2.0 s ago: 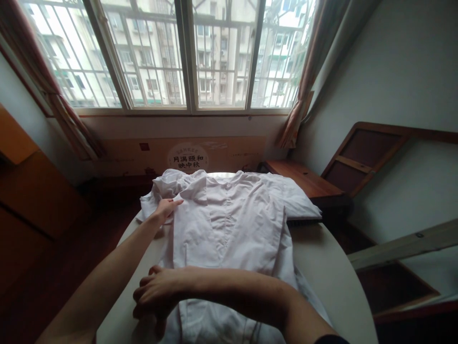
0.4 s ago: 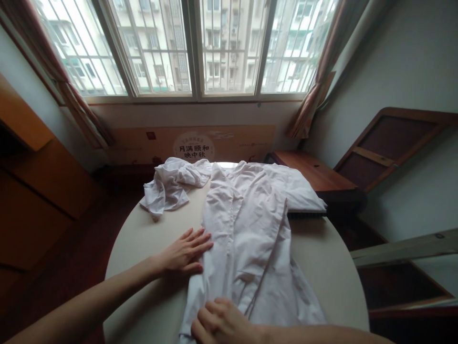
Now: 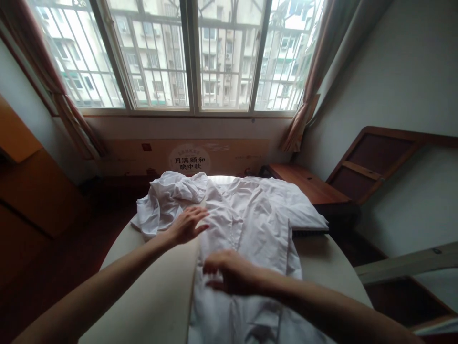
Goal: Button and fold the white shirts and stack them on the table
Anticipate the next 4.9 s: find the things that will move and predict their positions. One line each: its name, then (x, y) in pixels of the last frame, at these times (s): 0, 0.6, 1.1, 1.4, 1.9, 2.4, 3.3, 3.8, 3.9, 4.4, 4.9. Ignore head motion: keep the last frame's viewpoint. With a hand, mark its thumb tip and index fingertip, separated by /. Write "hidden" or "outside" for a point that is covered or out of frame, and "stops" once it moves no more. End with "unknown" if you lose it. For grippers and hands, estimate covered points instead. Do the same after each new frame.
white shirt: (243, 244) (230, 247) (237, 250) (242, 264) (243, 266) (247, 276) (253, 277) (231, 269) (227, 268) (225, 275) (224, 263)
left hand: (210, 230)/(211, 219) (220, 203)/(212, 193) (218, 200)/(218, 196) (215, 200)/(216, 195) (219, 205)/(217, 197) (249, 228)/(250, 218) (279, 212)/(280, 215) (241, 208)/(237, 206) (234, 213)/(232, 209) (244, 244)/(251, 228) (233, 225)/(237, 222)
right hand: (212, 284)/(208, 279) (218, 190)/(218, 191) (216, 190)/(215, 191) (206, 230)/(211, 210) outside unknown

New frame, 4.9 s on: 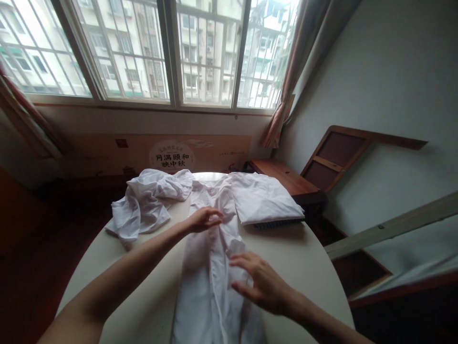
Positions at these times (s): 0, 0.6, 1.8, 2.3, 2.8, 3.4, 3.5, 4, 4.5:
white shirt: (213, 258) (213, 239) (218, 261) (215, 271) (215, 313) (215, 262) (215, 266) (214, 259) (211, 252)
left hand: (220, 220)/(224, 217) (217, 182)/(218, 183) (221, 198)/(224, 192) outside outside (192, 215)/(189, 202) (204, 219)/(205, 205) (202, 225)/(198, 213) (197, 313)/(195, 264)
right hand: (234, 287)/(228, 266) (218, 204)/(220, 191) outside outside outside (235, 209)/(236, 201) (225, 211)/(223, 200) (219, 234)/(228, 217) (221, 315)/(219, 260)

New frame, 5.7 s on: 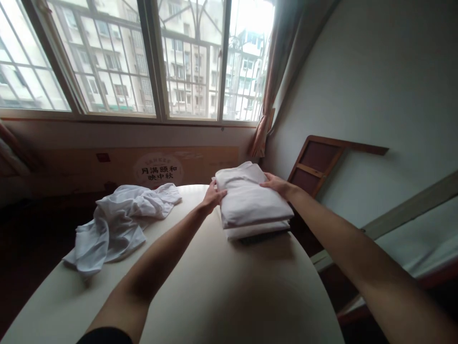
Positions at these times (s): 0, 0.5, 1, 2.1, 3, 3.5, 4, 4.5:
white shirt: (249, 196) (240, 210) (245, 207) stops
white shirt: (118, 220) (118, 220) (138, 235) (180, 319) (192, 246) (195, 221) (191, 229) (191, 295)
left hand: (229, 191)/(217, 178) (211, 223)/(208, 206) (153, 243)/(152, 237) unknown
right hand: (257, 185)/(258, 175) (239, 202)/(242, 195) (229, 206)/(229, 201) (275, 264)/(282, 261) (234, 174)/(233, 166) (214, 268)/(213, 237) (250, 258)/(254, 264) outside

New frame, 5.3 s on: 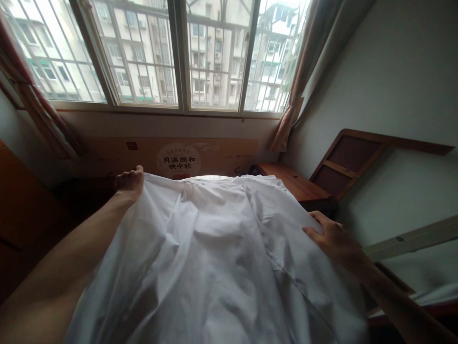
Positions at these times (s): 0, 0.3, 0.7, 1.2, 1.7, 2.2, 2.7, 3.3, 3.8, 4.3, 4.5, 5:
white shirt: (215, 263) (206, 263) (198, 279) (198, 286) (197, 294) (207, 271) (209, 268) (207, 281) (208, 262) (207, 267) (211, 271) (204, 281)
left hand: (145, 174)/(141, 176) (173, 188)/(166, 178) (124, 222)/(117, 225) (207, 234)/(210, 226) (152, 253)/(148, 247) outside (188, 203)/(186, 198) (182, 206)/(171, 204) (180, 183)/(178, 182) (196, 199)/(193, 192) (204, 261)/(213, 249) (188, 223)/(189, 224)
right hand: (302, 226)/(302, 217) (280, 261)/(273, 240) (326, 296)/(309, 284) unknown

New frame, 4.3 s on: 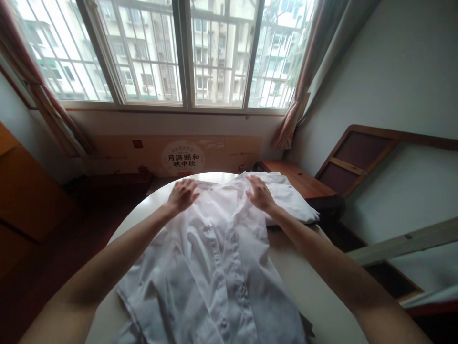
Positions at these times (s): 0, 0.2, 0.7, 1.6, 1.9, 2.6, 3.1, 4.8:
white shirt: (215, 258) (219, 263) (212, 271) (208, 268) (203, 262) (204, 269) (214, 262) (214, 252)
left hand: (203, 194)/(200, 188) (211, 253)/(220, 242) (196, 216)/(197, 218) (196, 198)/(204, 199) (184, 199)/(189, 197) (176, 231)/(167, 227) (201, 226)/(190, 227) (182, 187)/(179, 184)
right hand: (248, 196)/(244, 180) (241, 229)/(229, 222) (220, 230)/(214, 228) (219, 211)/(216, 208) (239, 210)/(238, 206) (221, 240)/(223, 224) (245, 234)/(246, 232) (244, 180)/(246, 179)

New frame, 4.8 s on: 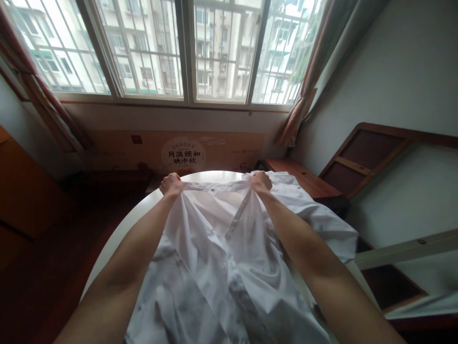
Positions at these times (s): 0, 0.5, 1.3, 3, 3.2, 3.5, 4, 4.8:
left hand: (184, 186)/(181, 183) (184, 190)/(181, 190) (194, 206)/(202, 204) (202, 196)/(202, 196) (202, 200)/(202, 201) (203, 199)/(199, 197) (208, 194)/(207, 197) (214, 189)/(214, 192)
right hand: (251, 180)/(252, 179) (254, 183)/(253, 183) (223, 231)/(217, 231) (220, 194)/(226, 193) unknown

